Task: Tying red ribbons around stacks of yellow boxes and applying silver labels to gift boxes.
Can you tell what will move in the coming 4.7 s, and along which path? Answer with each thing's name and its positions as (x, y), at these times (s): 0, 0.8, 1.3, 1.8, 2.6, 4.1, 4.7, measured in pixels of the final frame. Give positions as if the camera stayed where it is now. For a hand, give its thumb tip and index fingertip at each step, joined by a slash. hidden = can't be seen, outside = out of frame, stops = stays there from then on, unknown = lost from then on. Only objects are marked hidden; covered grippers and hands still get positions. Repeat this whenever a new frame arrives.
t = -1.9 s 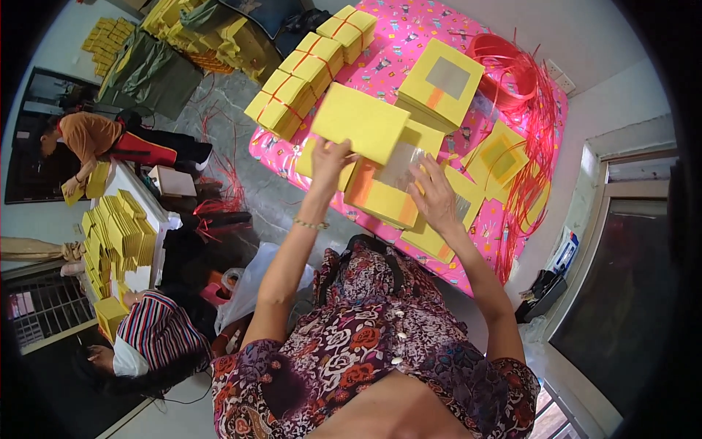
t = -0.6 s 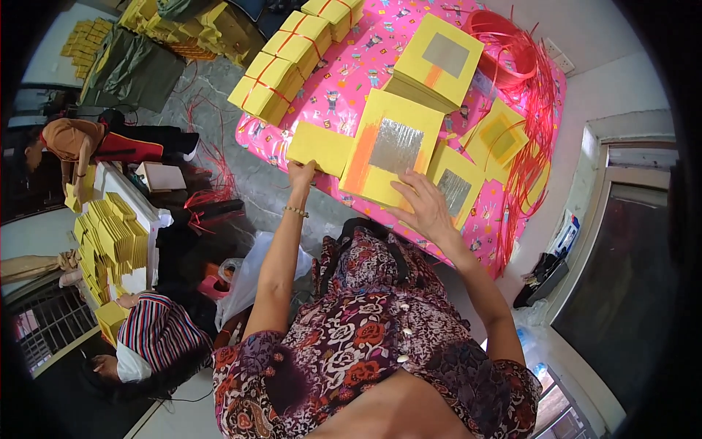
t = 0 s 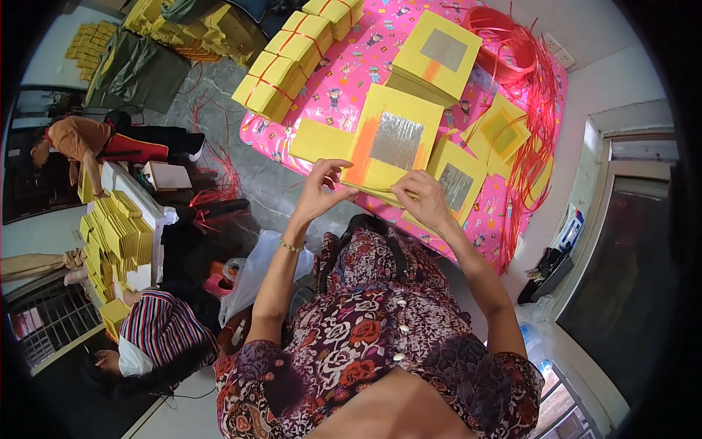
yellow joss paper sheaf: (395, 142) (395, 138) (394, 134) (396, 120) stops
left hand: (351, 187)/(347, 165) (353, 183)/(351, 165) (357, 177)/(349, 159) (407, 162)/(415, 130) (415, 160)/(404, 120) (409, 176)/(399, 135) (406, 179)/(401, 136)
right hand: (395, 191)/(398, 189) (398, 184)/(399, 185) (400, 179)/(402, 178) (421, 106)/(422, 109) (403, 99)/(400, 93) (396, 101)/(392, 94) (409, 173)/(407, 144)

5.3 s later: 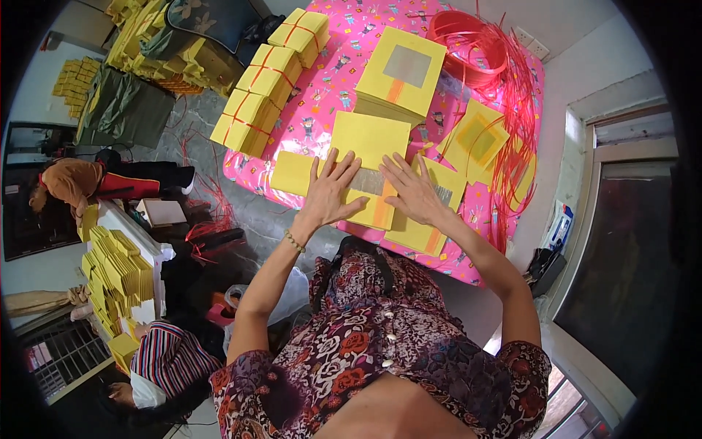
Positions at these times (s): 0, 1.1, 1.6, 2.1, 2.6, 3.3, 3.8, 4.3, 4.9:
yellow joss paper sheaf: (371, 140) (370, 138) (370, 143) (367, 138) (294, 144) (303, 175) (308, 174) (295, 179) (295, 179)
yellow joss paper sheaf: (371, 199) (371, 199) (371, 199) (371, 199) (371, 199) (371, 199) (371, 199) (371, 199) (356, 177)
left hand: (364, 201)/(356, 160) (353, 196)/(352, 160) (352, 183)/(351, 155) (366, 148)/(368, 155) (293, 157)/(290, 151) (303, 185)/(299, 182) (304, 186)/(299, 186) (316, 193)/(306, 181) (334, 214)/(333, 196)
right hand: (386, 199)/(382, 165) (378, 199)/(369, 168) (382, 177)/(378, 153) (386, 164)/(386, 154) (390, 196)/(386, 185) (391, 206)/(386, 196) (391, 208)/(388, 196) (381, 223)/(382, 207) (382, 213)/(385, 211)

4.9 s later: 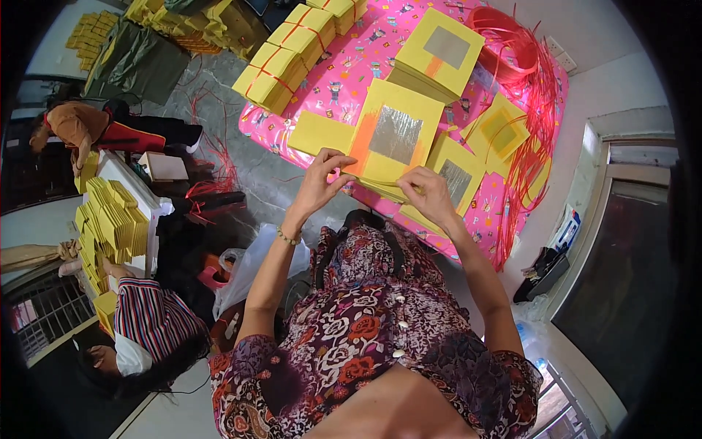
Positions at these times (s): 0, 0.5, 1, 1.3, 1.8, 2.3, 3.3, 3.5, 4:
yellow joss paper sheaf: (395, 134) (396, 136) (400, 139) (400, 137) (396, 137) (396, 134) (402, 112) (398, 109) (395, 102)
left hand: (351, 179)/(353, 161) (349, 177)/(352, 158) (349, 173)/(350, 158) (345, 166)/(349, 158) (346, 164)/(349, 160) (351, 168)/(351, 160) (386, 159)/(389, 122) (398, 160)/(405, 123) (408, 159)/(411, 121)
right hand: (402, 184)/(404, 183) (400, 180)/(402, 180) (399, 178)/(401, 179) (398, 177)/(400, 177) (398, 177)/(402, 178) (399, 174)/(403, 176) (412, 104)/(414, 102) (413, 100)/(416, 97) (410, 97)/(413, 90)

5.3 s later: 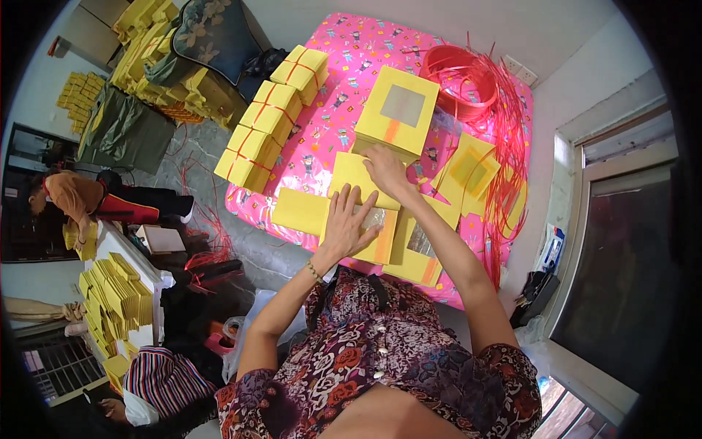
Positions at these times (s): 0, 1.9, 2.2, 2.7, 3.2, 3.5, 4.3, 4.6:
yellow joss paper sheaf: (366, 180) (368, 179) (368, 179) (369, 179) (368, 178) (368, 176) (291, 185) (297, 208)
left hand: (380, 227)/(375, 193) (359, 232)/(357, 199) (359, 233)/(359, 199) (350, 227)/(353, 200) (345, 214)/(350, 197) (354, 210)/(353, 206) (289, 200)/(289, 196) (294, 219)/(296, 217)
right hand: (365, 163)/(364, 155) (380, 234)/(373, 203) (371, 235)/(363, 202) unknown

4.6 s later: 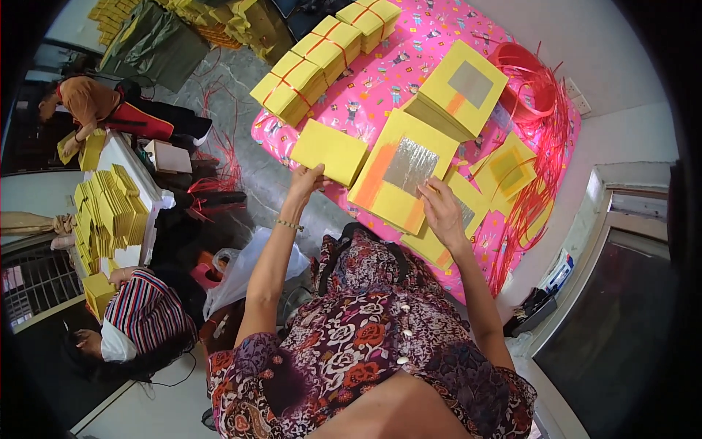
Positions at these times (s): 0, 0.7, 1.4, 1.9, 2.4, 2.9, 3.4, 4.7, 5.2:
left hand: (322, 162)/(324, 161) (331, 168)/(326, 169) (326, 168)/(320, 168) (330, 167)/(322, 166) (355, 186)/(350, 165) (366, 200)/(369, 191) stops
right hand: (428, 201)/(423, 187) (429, 202)/(425, 189) (401, 231)/(405, 210) (403, 226)/(408, 213) (409, 215)/(412, 215) (397, 227)/(410, 210) (403, 224)/(414, 209) stops

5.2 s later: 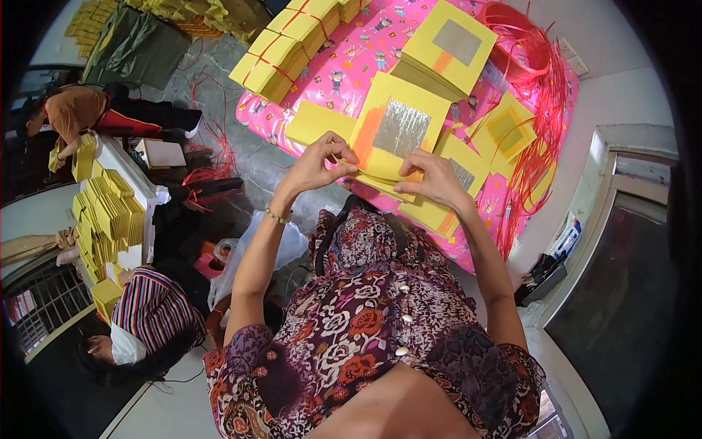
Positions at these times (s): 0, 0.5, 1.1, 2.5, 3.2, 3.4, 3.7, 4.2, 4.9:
yellow joss paper sheaf: (398, 128) (399, 131) (402, 121) (400, 111) (399, 112) (397, 110) (397, 111) (399, 109) (403, 109)
left hand: (355, 171)/(352, 164) (353, 163)/(351, 160) (371, 164)/(380, 149) (411, 159)/(412, 121) (407, 165)/(407, 128) (404, 168)/(405, 129) (403, 170)/(406, 130) (402, 171)/(405, 132) (402, 173)/(395, 124)
right hand: (398, 189)/(409, 175) (388, 188)/(396, 175) (403, 160)/(406, 152) (405, 98)/(407, 86) (404, 98)/(404, 86) (401, 99)/(402, 87) (403, 100)/(404, 87) (405, 112)/(406, 95) (403, 171)/(407, 134)

